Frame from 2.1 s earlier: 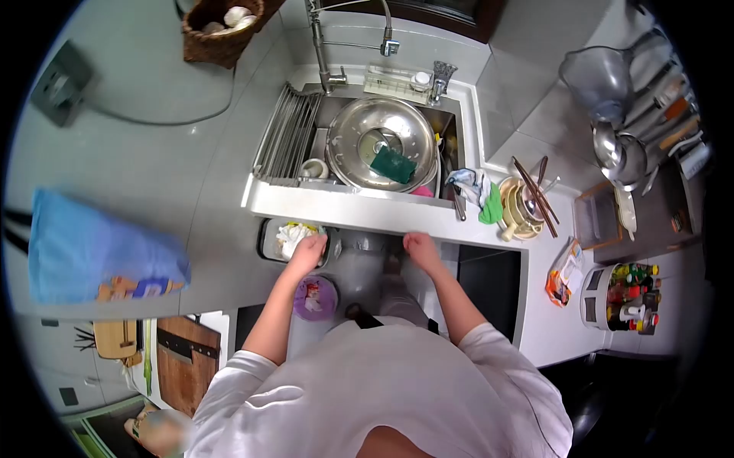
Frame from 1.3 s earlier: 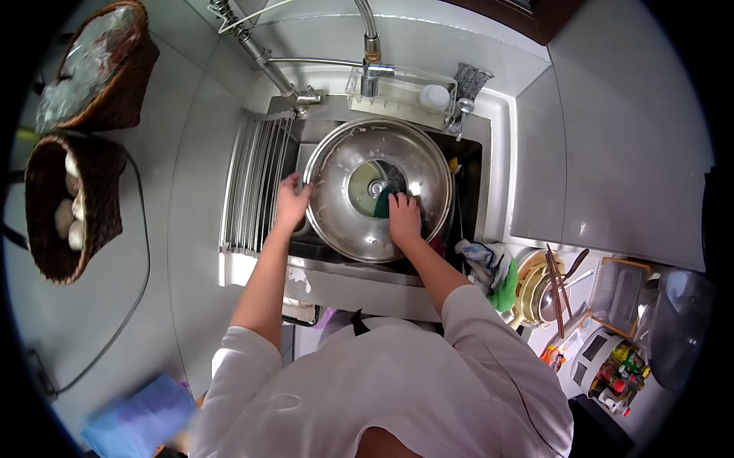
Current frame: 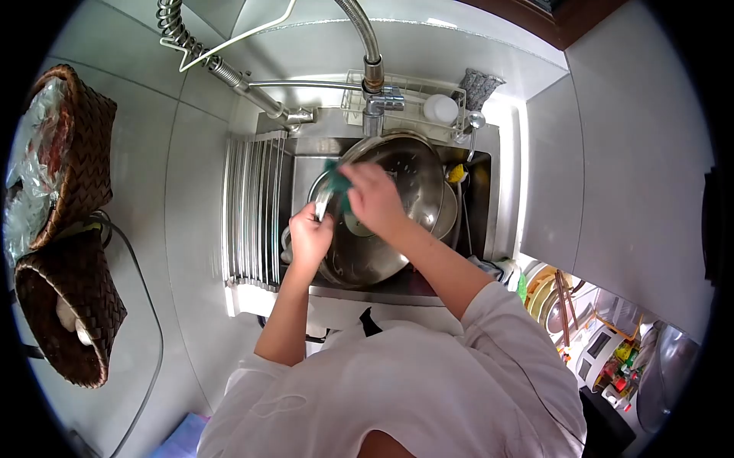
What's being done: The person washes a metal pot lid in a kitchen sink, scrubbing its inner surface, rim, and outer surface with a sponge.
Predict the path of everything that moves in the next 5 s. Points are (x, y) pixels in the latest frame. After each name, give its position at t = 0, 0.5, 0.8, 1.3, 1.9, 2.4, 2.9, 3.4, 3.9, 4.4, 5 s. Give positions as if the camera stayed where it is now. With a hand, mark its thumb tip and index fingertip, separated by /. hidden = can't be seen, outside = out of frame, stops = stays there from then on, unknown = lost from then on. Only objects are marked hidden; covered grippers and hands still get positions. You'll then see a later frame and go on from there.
green scouring sponge: (338, 179) (343, 175) (384, 173) (400, 175) (401, 144) (358, 192) (385, 155) (386, 157) (341, 209) (345, 191) (327, 210)
left hand: (325, 214)/(324, 213) (324, 217)/(325, 212) (335, 221)/(331, 223) (343, 201)/(331, 202) (342, 198)/(344, 190) (341, 205)/(343, 197) (340, 215)/(340, 209) (343, 214)/(344, 209) (340, 211)/(339, 209) (333, 214)/(331, 211) (337, 221)/(333, 221)
right hand: (352, 185)/(344, 163) (355, 184)/(350, 164) (386, 176)/(384, 162) (398, 166)/(407, 152) (389, 155)/(389, 133) (367, 195)/(354, 171) (387, 170)/(380, 147) (392, 168)/(384, 145) (352, 216)/(340, 197) (352, 193)/(345, 173) (339, 215)/(329, 193)

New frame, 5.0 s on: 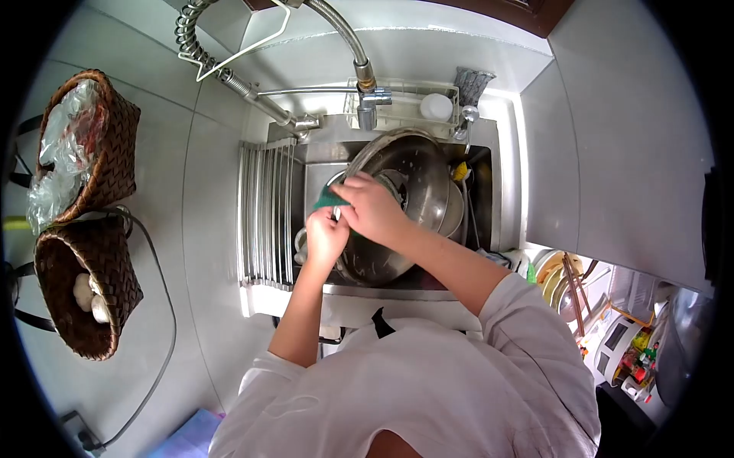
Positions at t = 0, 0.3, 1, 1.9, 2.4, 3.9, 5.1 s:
steel pot lid with glass center: (390, 207) (382, 205) (384, 204) (391, 204) (393, 204) (392, 204) (350, 214)
green scouring sponge: (330, 198) (424, 125) (364, 156) (343, 188) (348, 176) (402, 131) (464, 194)
left hand: (344, 216)/(340, 216) (333, 221)/(329, 223) (340, 184)/(334, 185) (340, 203)/(342, 201) (339, 206)/(342, 199) (341, 204)/(343, 201) (273, 256)/(271, 247)
right hand: (344, 208)/(334, 188) (421, 130)/(423, 133) (370, 173)/(370, 146) (354, 195)/(349, 173) (356, 182)/(352, 161) (399, 136)/(399, 126) (473, 178)/(470, 179)

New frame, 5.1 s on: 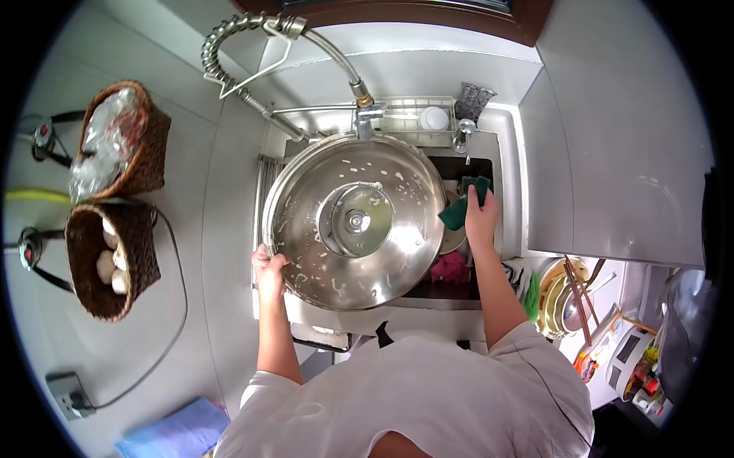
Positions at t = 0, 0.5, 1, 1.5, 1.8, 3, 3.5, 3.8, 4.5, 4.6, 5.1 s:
steel pot lid with glass center: (354, 221) (341, 245) (343, 243) (397, 246) (406, 255) (360, 250) (378, 240) (374, 238) (311, 233) (324, 229) (341, 224)
green scouring sponge: (463, 203) (470, 213) (448, 221) (496, 225) (504, 237) (413, 225) (371, 226) (346, 239) (311, 200) (315, 202) (315, 217)
left hand: (283, 257)/(281, 247) (279, 295)/(272, 279) (282, 293)/(273, 276) (324, 269)/(327, 266) (375, 314)/(372, 286) (309, 263)/(316, 258) (332, 252)/(336, 245) (313, 245)/(333, 251) (279, 208)/(289, 213) (286, 205)/(296, 206) (331, 235)/(317, 203)
right hand: (471, 187)/(469, 188) (483, 197)/(476, 199) (435, 212)/(433, 214) (469, 241)/(466, 228) (469, 244)/(470, 231) (408, 201)/(407, 203) (355, 212)/(361, 200) (347, 255)/(331, 252) (315, 214)/(299, 187) (319, 216)/(307, 190) (324, 222)/(317, 208)

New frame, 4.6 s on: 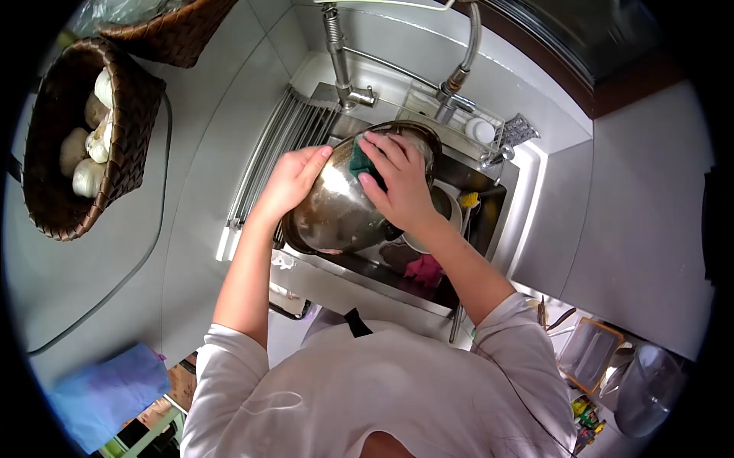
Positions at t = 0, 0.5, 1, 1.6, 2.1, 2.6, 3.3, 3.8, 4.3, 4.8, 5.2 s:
steel pot lid with glass center: (358, 192) (375, 194) (371, 189) (375, 188) (378, 185) (380, 186) (384, 187) (380, 189) (383, 188) (371, 182) (370, 182)
green scouring sponge: (366, 161) (358, 177) (380, 153) (394, 135) (356, 166) (405, 131) (372, 166) (406, 154) (387, 125) (391, 137) (398, 123)
left hand: (329, 151)/(332, 156) (362, 202)/(355, 162) (363, 198)/(347, 156) (373, 196)/(355, 151) (366, 195)/(349, 151) (377, 199)/(358, 150) (375, 200)/(360, 152) (370, 186)/(364, 156) (373, 145)/(358, 149) (361, 177)/(342, 152) (364, 181)/(346, 149)
right hand: (363, 178)/(364, 145) (364, 185)/(365, 168) (379, 159)/(378, 147) (395, 145)/(396, 139) (366, 174)/(366, 172) (404, 140)/(404, 143) (379, 175)/(379, 169) (408, 144)/(408, 138) (391, 138)/(394, 126) (389, 126)/(388, 125) (387, 127)/(386, 123)

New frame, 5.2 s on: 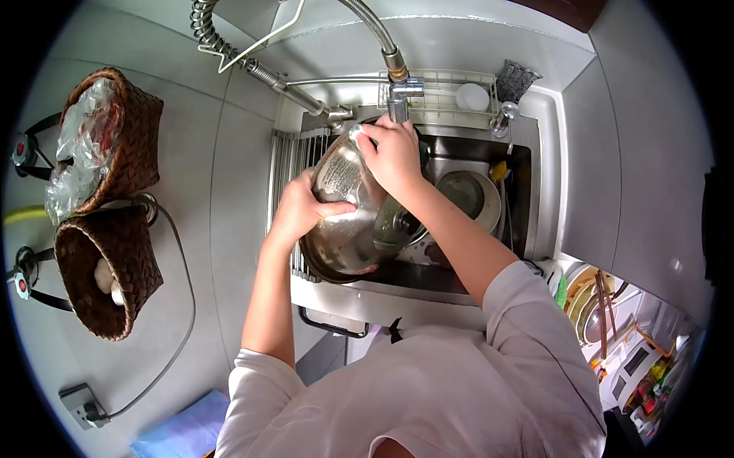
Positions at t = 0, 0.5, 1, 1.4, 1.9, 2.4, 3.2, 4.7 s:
green scouring sponge: (360, 137) (341, 177) (368, 179) (351, 169) (346, 168) (338, 171) (342, 174) (364, 160)
left hand: (353, 208)/(329, 180) (349, 200)/(325, 156) (309, 166)/(322, 187) (301, 167)/(312, 186) (302, 171)/(315, 188) (298, 173)/(311, 190) (305, 172)/(312, 185) (311, 180)/(314, 189)
right hand: (350, 148)/(349, 143) (332, 202)/(330, 166) (332, 222)/(330, 200) (333, 186)/(323, 162) (347, 172)/(346, 156) (347, 169)/(346, 148) (334, 185)/(333, 164) (362, 159)/(359, 147)

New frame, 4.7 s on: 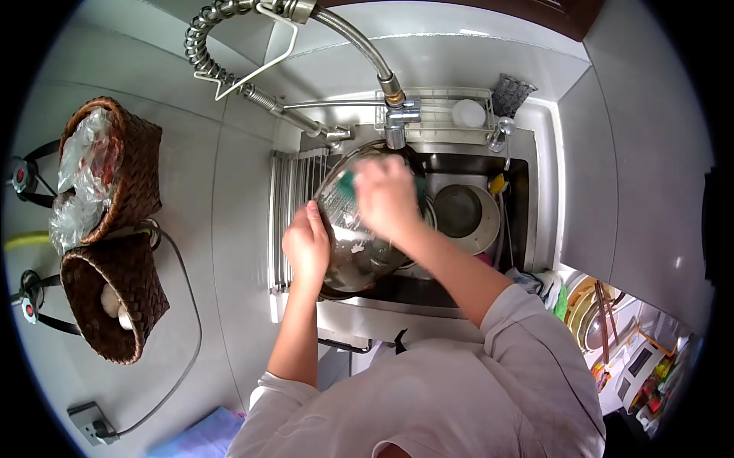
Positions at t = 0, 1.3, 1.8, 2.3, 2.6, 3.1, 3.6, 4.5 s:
steel pot lid with glass center: (367, 222) (409, 221) (418, 225) (416, 226) (415, 226) (420, 225) (408, 221) (344, 262)
green scouring sponge: (362, 183) (398, 190) (394, 182) (404, 180) (407, 165) (430, 152) (421, 168) (355, 206)
left hand: (311, 204)/(315, 212) (346, 222)/(350, 218) (362, 220)/(368, 215) (367, 213)/(371, 211) (369, 205)/(367, 209) (369, 202)/(364, 215) (348, 203)/(347, 207) (299, 217)/(294, 226)
right hand: (360, 183)/(357, 170) (385, 204)/(402, 167) (396, 190)/(399, 168) (384, 195)/(381, 189) (391, 190)/(386, 185) (412, 179)/(408, 174) (417, 157)/(416, 154) (364, 203)/(363, 196)

